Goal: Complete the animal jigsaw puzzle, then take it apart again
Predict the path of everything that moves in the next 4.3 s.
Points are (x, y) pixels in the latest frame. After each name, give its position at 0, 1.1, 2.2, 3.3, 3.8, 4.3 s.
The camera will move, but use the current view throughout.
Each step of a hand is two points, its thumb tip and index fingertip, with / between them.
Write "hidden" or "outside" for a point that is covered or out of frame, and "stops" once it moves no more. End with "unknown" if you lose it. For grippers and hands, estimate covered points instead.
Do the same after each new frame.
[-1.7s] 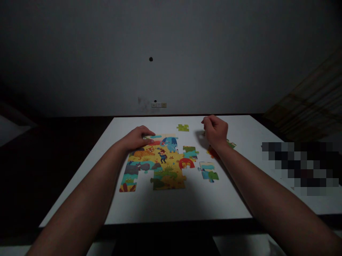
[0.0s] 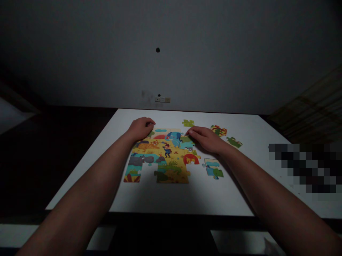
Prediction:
right hand: (187, 132)/(187, 139) (187, 137)/(182, 131) (185, 137)/(182, 135) (185, 139)/(182, 137) stops

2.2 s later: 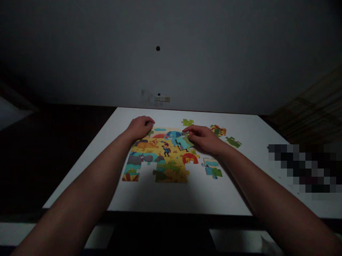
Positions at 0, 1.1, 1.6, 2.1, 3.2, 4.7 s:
teal and green jigsaw piece: (184, 142) (182, 142) (182, 143) (182, 143) (188, 152) (155, 170)
right hand: (185, 136)/(181, 134) (184, 138)/(181, 137) (184, 138)/(181, 137) (183, 138)/(181, 137) (190, 153)/(179, 147) (155, 175)/(155, 158)

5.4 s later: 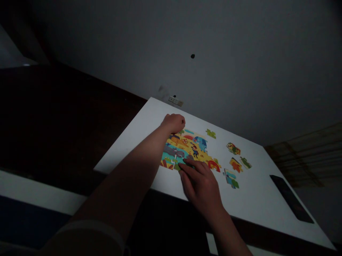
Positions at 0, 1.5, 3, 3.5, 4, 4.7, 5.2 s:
blue baby elephant jigsaw piece: (231, 178) (231, 178) (203, 143) (199, 144) (198, 146) (202, 143) (210, 153)
right hand: (184, 171)/(177, 166) (167, 182)/(169, 157) (203, 143)/(201, 140) (203, 144)/(197, 137) (198, 150)/(195, 137) (201, 145)/(200, 141) (206, 147)/(205, 152)

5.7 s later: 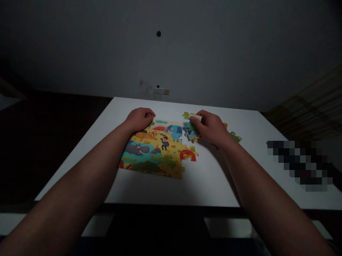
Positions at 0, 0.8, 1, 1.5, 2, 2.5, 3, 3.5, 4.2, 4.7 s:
blue baby elephant jigsaw piece: (191, 129) (191, 132) (189, 132) (187, 133) (186, 135) (185, 134) (186, 132) (186, 135) (188, 136) (187, 137)
right hand: (189, 118)/(194, 123) (188, 121)/(192, 127) (187, 122)/(191, 128) (186, 123)/(190, 130) (182, 127)/(186, 132) (183, 127)/(186, 132) (186, 122)/(189, 128) (184, 126)/(190, 131) (188, 142)/(185, 134) (186, 145)/(183, 136)

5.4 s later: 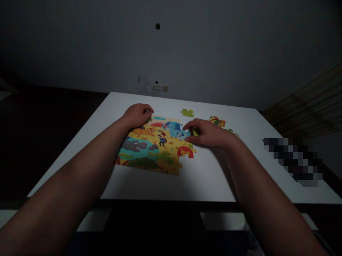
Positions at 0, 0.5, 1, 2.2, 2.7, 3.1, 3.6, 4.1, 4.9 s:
right hand: (186, 140)/(182, 131) (185, 136)/(182, 129) (192, 118)/(189, 115) (182, 121)/(181, 115) (181, 123)/(179, 118) (180, 122)/(178, 118) (180, 122)/(178, 118) (180, 123)/(177, 119) (178, 126)/(176, 122)

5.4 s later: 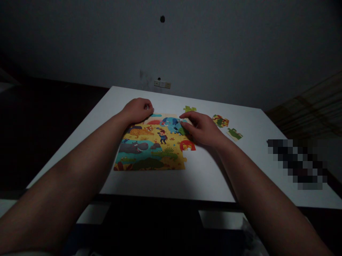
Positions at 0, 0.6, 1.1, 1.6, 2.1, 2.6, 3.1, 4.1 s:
right hand: (180, 123)/(178, 120) (180, 123)/(178, 120) (180, 124)/(177, 121) (179, 127)/(175, 124) (179, 127)/(174, 124) (179, 127)/(175, 123) (180, 124)/(176, 121) (200, 118)/(198, 115)

